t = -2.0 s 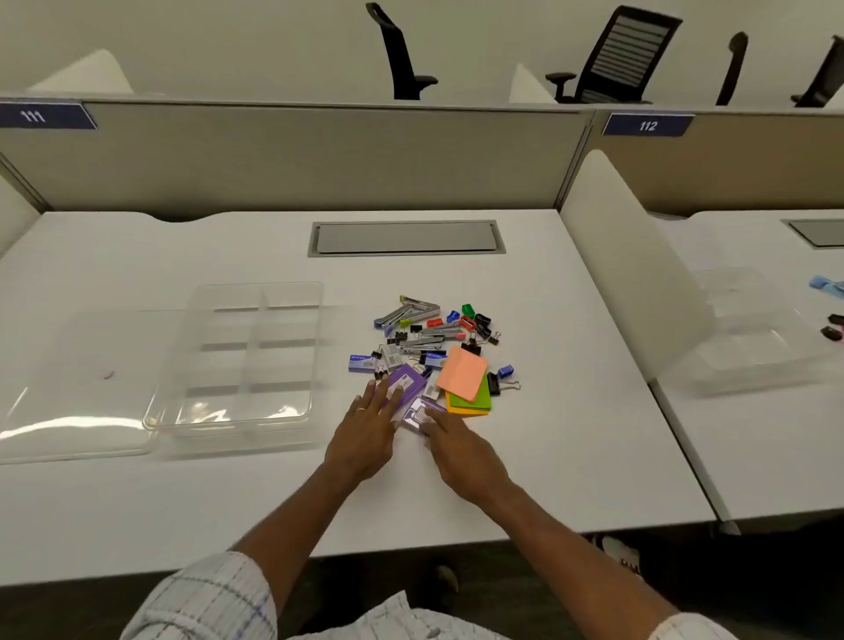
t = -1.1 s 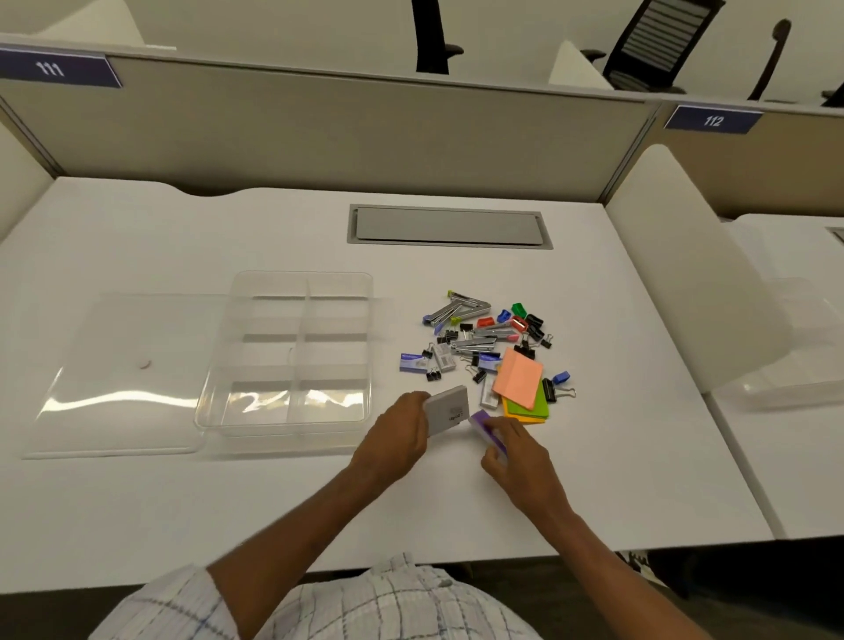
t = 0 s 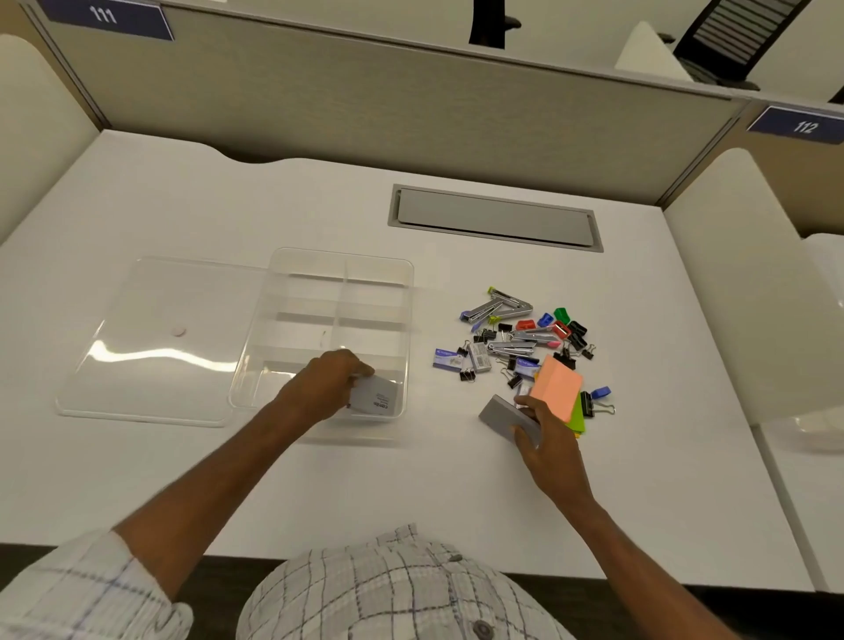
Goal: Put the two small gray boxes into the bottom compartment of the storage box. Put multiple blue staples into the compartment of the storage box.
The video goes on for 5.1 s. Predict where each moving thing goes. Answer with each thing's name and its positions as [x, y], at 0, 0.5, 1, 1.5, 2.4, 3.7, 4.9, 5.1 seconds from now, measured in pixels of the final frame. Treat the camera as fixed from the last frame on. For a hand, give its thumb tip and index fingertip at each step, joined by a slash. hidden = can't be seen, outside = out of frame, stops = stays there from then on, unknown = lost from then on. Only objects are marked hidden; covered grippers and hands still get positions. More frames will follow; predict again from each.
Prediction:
small gray box with purple face: [508, 418] [501, 417] [404, 372] [361, 390] hidden [362, 394] stops
blue staple box: [448, 359] [448, 359] [448, 359] [448, 359] [448, 359] [454, 362] [369, 332] [381, 333]
blue staple box: [480, 356] [480, 356] [480, 356] [480, 356] [480, 356] [483, 364] [427, 329] [431, 325]
left hand: [351, 380]/[369, 369] [362, 396]/[376, 393] [385, 357]/[391, 344] [340, 383]/[347, 347] [385, 396]/[380, 407] [446, 376]/[449, 345] [371, 351]/[371, 322] [380, 351]/[379, 326]
right hand: [517, 429]/[521, 401] [511, 431]/[506, 400] [418, 383]/[423, 363] [392, 375]/[373, 371] [486, 401]/[480, 378] [488, 377]/[482, 362] [431, 338]/[435, 322] [436, 334]/[443, 323]

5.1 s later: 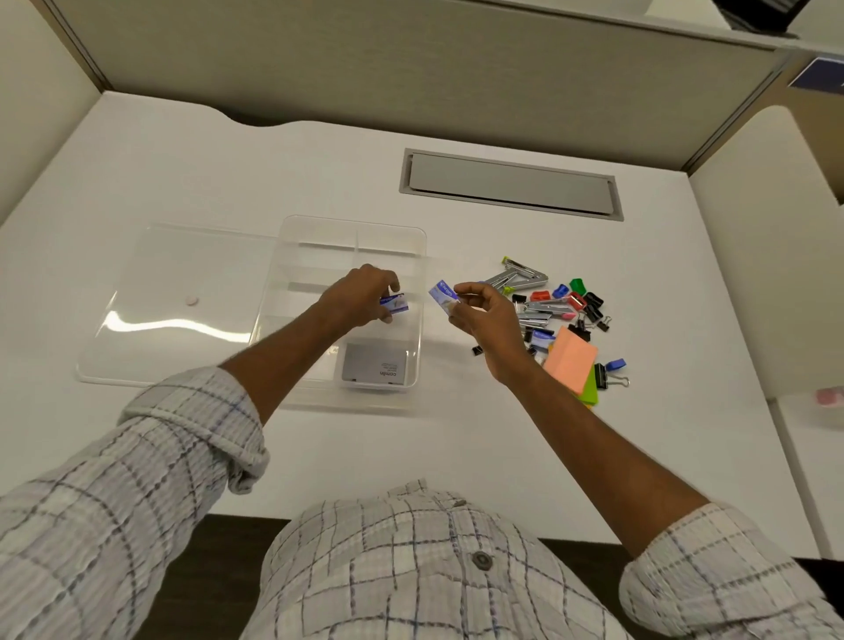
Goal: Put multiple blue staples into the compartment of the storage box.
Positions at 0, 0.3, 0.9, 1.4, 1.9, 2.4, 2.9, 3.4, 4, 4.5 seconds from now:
blue staple box: [393, 303] [397, 320] stops
blue staple box: [444, 296] [440, 302] [413, 294] [397, 303] stops
blue staple box: [531, 363] [531, 363] [531, 363] [531, 363] [531, 363] [534, 366] [536, 365] [500, 350] [470, 343] [388, 308]
left hand: [392, 322]/[391, 297] [390, 323]/[396, 314] [377, 285]/[389, 274] [385, 293]/[386, 291] [372, 290]/[379, 290] [387, 300]/[395, 295] [380, 301]/[395, 303] [444, 327]/[453, 301] [476, 360]/[468, 330] [401, 321]/[385, 289]
right hand: [450, 305]/[456, 293] [450, 307]/[454, 295] [426, 293]/[425, 285] [437, 291]/[433, 281] [539, 373]/[533, 363] [536, 379]/[543, 359] [529, 386]/[544, 354] [501, 352]/[491, 348] [549, 354]/[552, 343] [550, 354]/[550, 332]

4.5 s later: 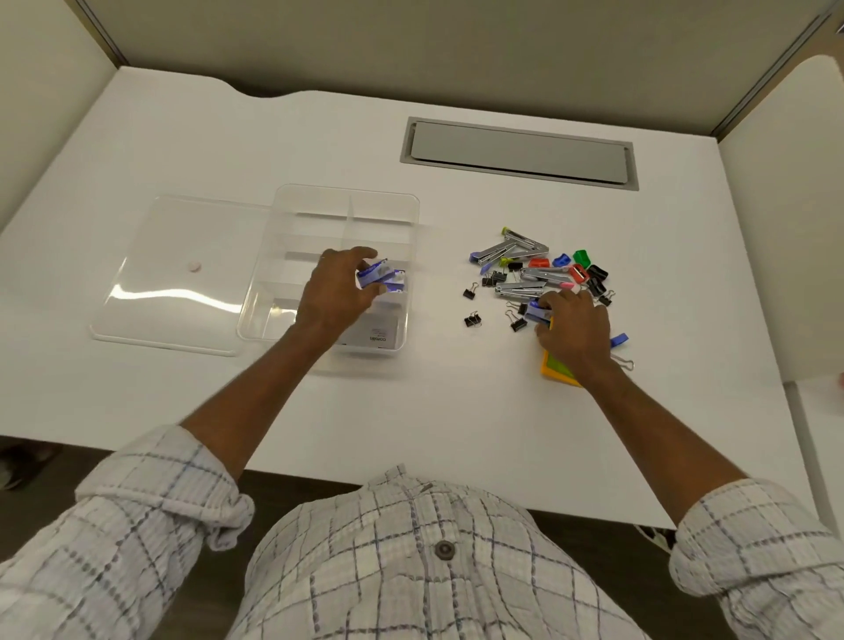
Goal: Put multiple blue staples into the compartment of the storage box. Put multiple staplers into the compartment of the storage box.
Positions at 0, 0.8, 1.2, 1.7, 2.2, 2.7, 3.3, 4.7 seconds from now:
blue staple box: [538, 311] [528, 292] [455, 281] [407, 269] [360, 277] [350, 279] stops
silver stapler with black tip: [520, 290] [520, 290] [520, 290] [520, 290] [520, 290] [520, 290] [520, 290] [476, 292]
left hand: [387, 287]/[373, 256] [367, 273]/[354, 270] [362, 279]/[361, 264] [353, 253]/[363, 248] [335, 239]/[347, 230] [347, 265]/[358, 259] [433, 278]/[444, 270] [485, 281]/[490, 282]
right hand: [545, 327]/[547, 305] [524, 305]/[537, 289] [453, 295]/[465, 276] [415, 263]/[409, 249] [376, 268]/[369, 261] [402, 277]/[385, 263] [534, 301]/[520, 272] [550, 288]/[547, 266]

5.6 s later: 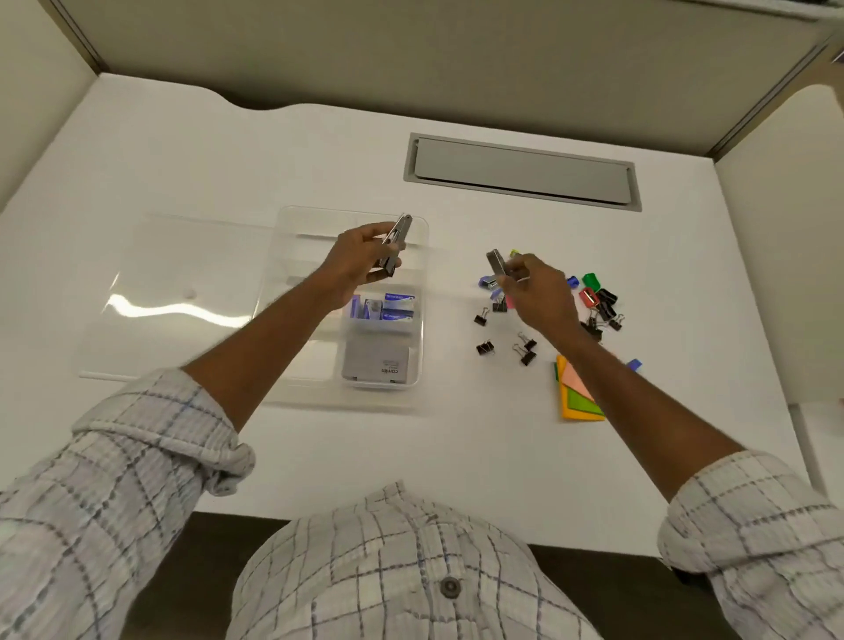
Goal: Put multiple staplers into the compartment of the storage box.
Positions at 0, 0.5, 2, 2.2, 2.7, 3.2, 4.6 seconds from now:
silver stapler with black tip: [394, 244] [404, 243] [386, 265] stops
silver stapler with pink tip: [501, 273] [450, 253] [389, 256] stops
left hand: [394, 251]/[399, 231] [388, 253]/[400, 239] [357, 248]/[376, 248] [357, 254]/[379, 249] [340, 251]/[377, 248] [343, 247]/[378, 241] [496, 285]/[507, 275]
right hand: [504, 275]/[509, 272] [446, 247]/[443, 255] [371, 301]/[355, 300] [347, 309]/[356, 291] [375, 305]/[381, 287] [372, 310]/[372, 292] [560, 284]/[554, 269]

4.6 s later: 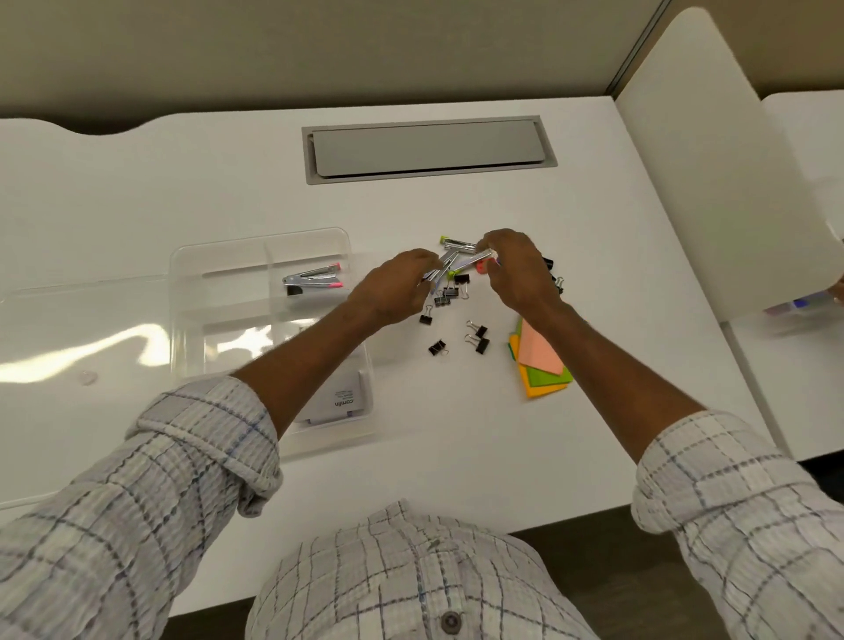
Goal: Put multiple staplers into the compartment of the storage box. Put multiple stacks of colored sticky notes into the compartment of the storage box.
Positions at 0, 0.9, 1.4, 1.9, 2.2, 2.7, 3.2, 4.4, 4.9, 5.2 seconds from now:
silver stapler with blue tip: [439, 268] [428, 253] [376, 229] [307, 260] [321, 267] [311, 258] stops
silver staplers with green tips: [468, 255] [457, 244] [446, 233] [421, 241] [403, 252] [326, 263] [310, 265] stops
left hand: [430, 283]/[440, 268] [430, 265]/[427, 246] [380, 235]/[375, 221] [291, 266]/[299, 259] [294, 272]/[309, 262] [269, 249]/[284, 238] [276, 265]/[287, 243] [426, 291]/[433, 278] [503, 349]/[506, 332] [515, 373]/[512, 357]
right hand: [494, 266]/[486, 251] [470, 253]/[462, 230] [453, 236]/[455, 233] [429, 236]/[425, 241] [407, 251]/[409, 246] [337, 268]/[326, 246] [319, 274]/[312, 263] [507, 311]/[500, 296] [549, 374]/[545, 357] [540, 379]/[543, 357]

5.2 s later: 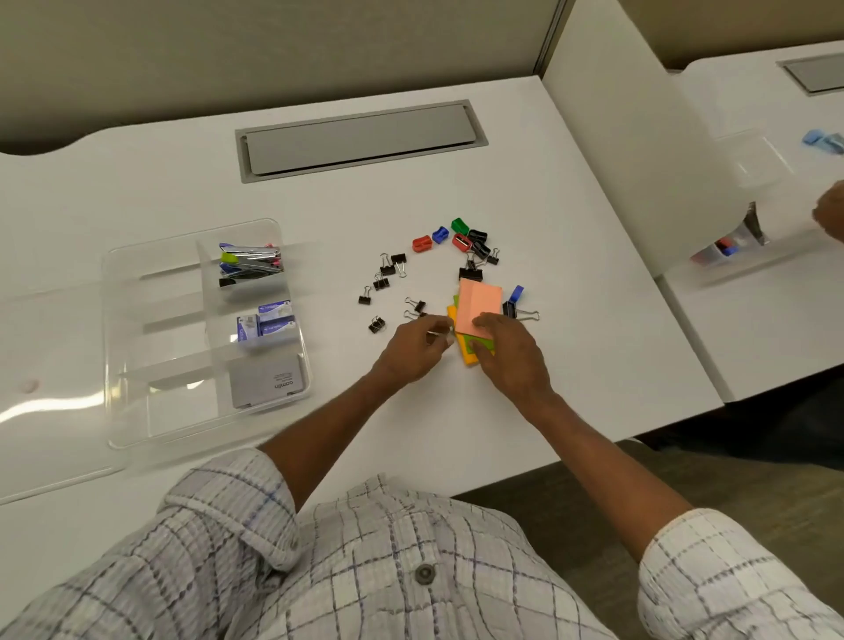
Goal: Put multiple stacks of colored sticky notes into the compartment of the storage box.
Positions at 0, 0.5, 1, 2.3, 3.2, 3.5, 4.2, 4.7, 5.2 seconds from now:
salmon-pink sticky note pad: [479, 309] [473, 323] [442, 316] [407, 303] [264, 288] [182, 281] [135, 278] hidden hidden
green sticky note pad: [479, 340] [479, 340] [481, 322] [429, 305] [267, 273] [184, 272] [145, 269] [158, 282] [167, 281]
left hand: [449, 339]/[449, 326] [464, 327]/[443, 311] [428, 327]/[416, 307] [397, 304]/[409, 292] [236, 285]/[235, 283] [146, 284]/[132, 263] [129, 279]/[115, 246] [148, 283]/[155, 273] [173, 270]/[154, 302]
right hand: [477, 344]/[481, 323] [475, 342]/[478, 330] [497, 331]/[497, 304] [434, 276]/[434, 272] [294, 254]/[290, 246] [215, 258]/[214, 243] [186, 272]/[194, 257] [196, 260]/[193, 246] [304, 279]/[295, 272]

